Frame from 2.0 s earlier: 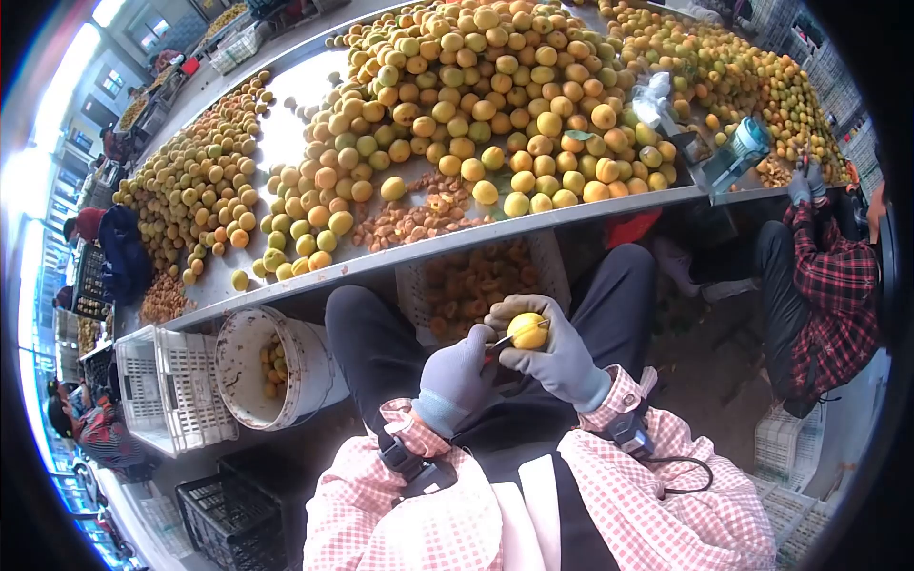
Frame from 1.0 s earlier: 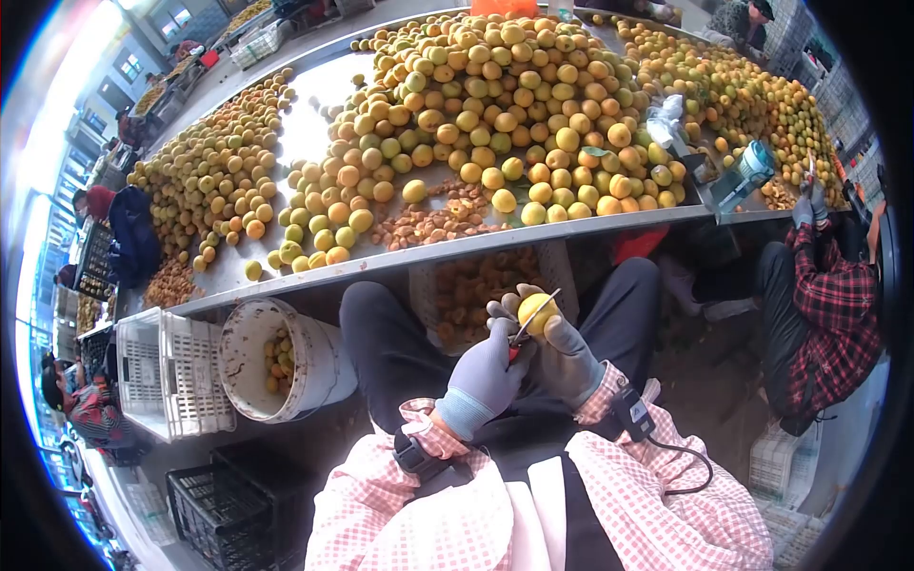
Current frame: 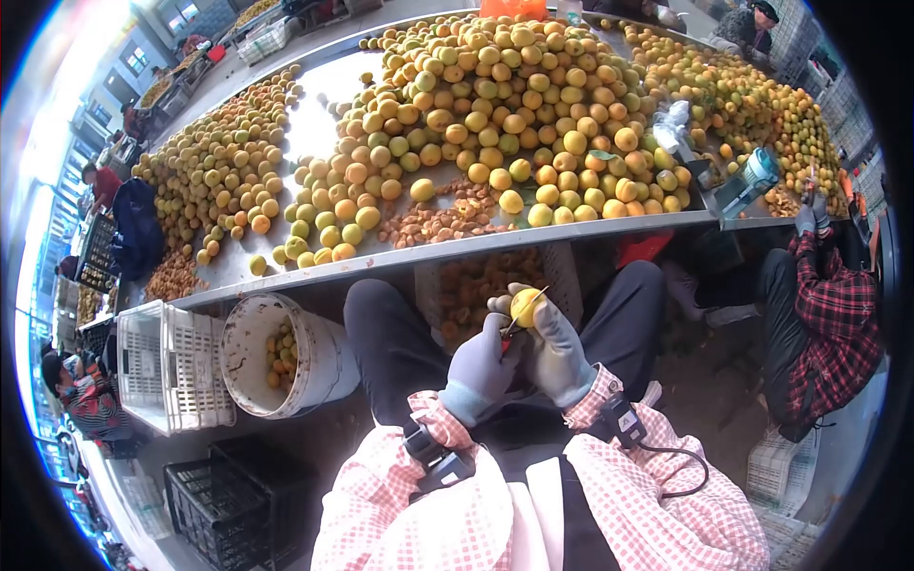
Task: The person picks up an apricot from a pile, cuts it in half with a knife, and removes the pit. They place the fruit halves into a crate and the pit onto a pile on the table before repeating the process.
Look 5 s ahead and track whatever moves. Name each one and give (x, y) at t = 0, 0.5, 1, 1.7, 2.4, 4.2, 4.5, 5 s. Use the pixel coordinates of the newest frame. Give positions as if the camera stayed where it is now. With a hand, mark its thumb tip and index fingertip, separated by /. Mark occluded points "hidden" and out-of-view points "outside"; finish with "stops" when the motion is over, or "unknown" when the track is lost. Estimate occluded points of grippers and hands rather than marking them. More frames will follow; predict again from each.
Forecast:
curved knife with red handle: (510, 331) (504, 328) (523, 347) (521, 364) (521, 356) (540, 299) (547, 320) (497, 268)
yellow apricot with pit: (528, 307) (577, 310) (569, 333) (571, 342) (558, 338) (555, 314) (568, 327) (574, 306)
left hand: (521, 342)/(504, 326) (520, 343)/(510, 333) (533, 358)/(528, 334) (520, 369)/(525, 340) (518, 360)/(519, 336) (565, 328)/(543, 278) (576, 335)/(569, 287) (511, 273)/(549, 281)
right hand: (553, 305)/(518, 288) (590, 314)/(567, 287) (552, 357)/(555, 313) (562, 364)/(556, 323) (541, 363)/(544, 315) (570, 297)/(558, 298) (574, 303)/(565, 291) (582, 267)/(569, 284)

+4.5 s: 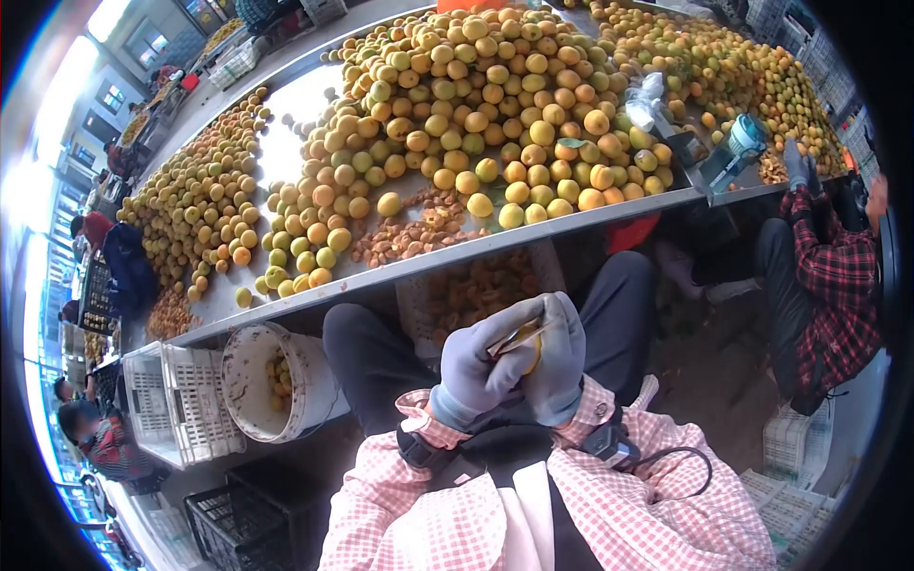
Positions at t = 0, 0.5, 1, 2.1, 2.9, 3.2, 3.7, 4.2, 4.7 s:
curved knife with red handle: (506, 343) (455, 288) (412, 212) (393, 314) (412, 309) (430, 323) (402, 316) (397, 333) (399, 346)
yellow apricot with pit: (530, 347) (540, 320) (519, 311) hidden hidden (490, 408) (501, 370) (506, 383) (508, 381)
pitless apricot half: hidden (486, 321) (441, 234) (435, 223) hidden hidden hidden hidden hidden
left hand: (536, 357)/(529, 304) (468, 292)/(512, 295) (418, 212)/(415, 216) (394, 305)/(426, 297) (428, 308)/(453, 297) (445, 331)/(482, 313) (421, 297)/(437, 278) (424, 314)/(437, 292) (425, 321)/(436, 303)
right hand: (535, 320)/(526, 308) (545, 278)/(533, 297) (520, 300)/(505, 290) (442, 216)/(437, 210) (482, 354)/(473, 346) (475, 387)/(457, 395) (486, 379)/(480, 354) (488, 397)/(488, 373) (489, 390)/(491, 369)

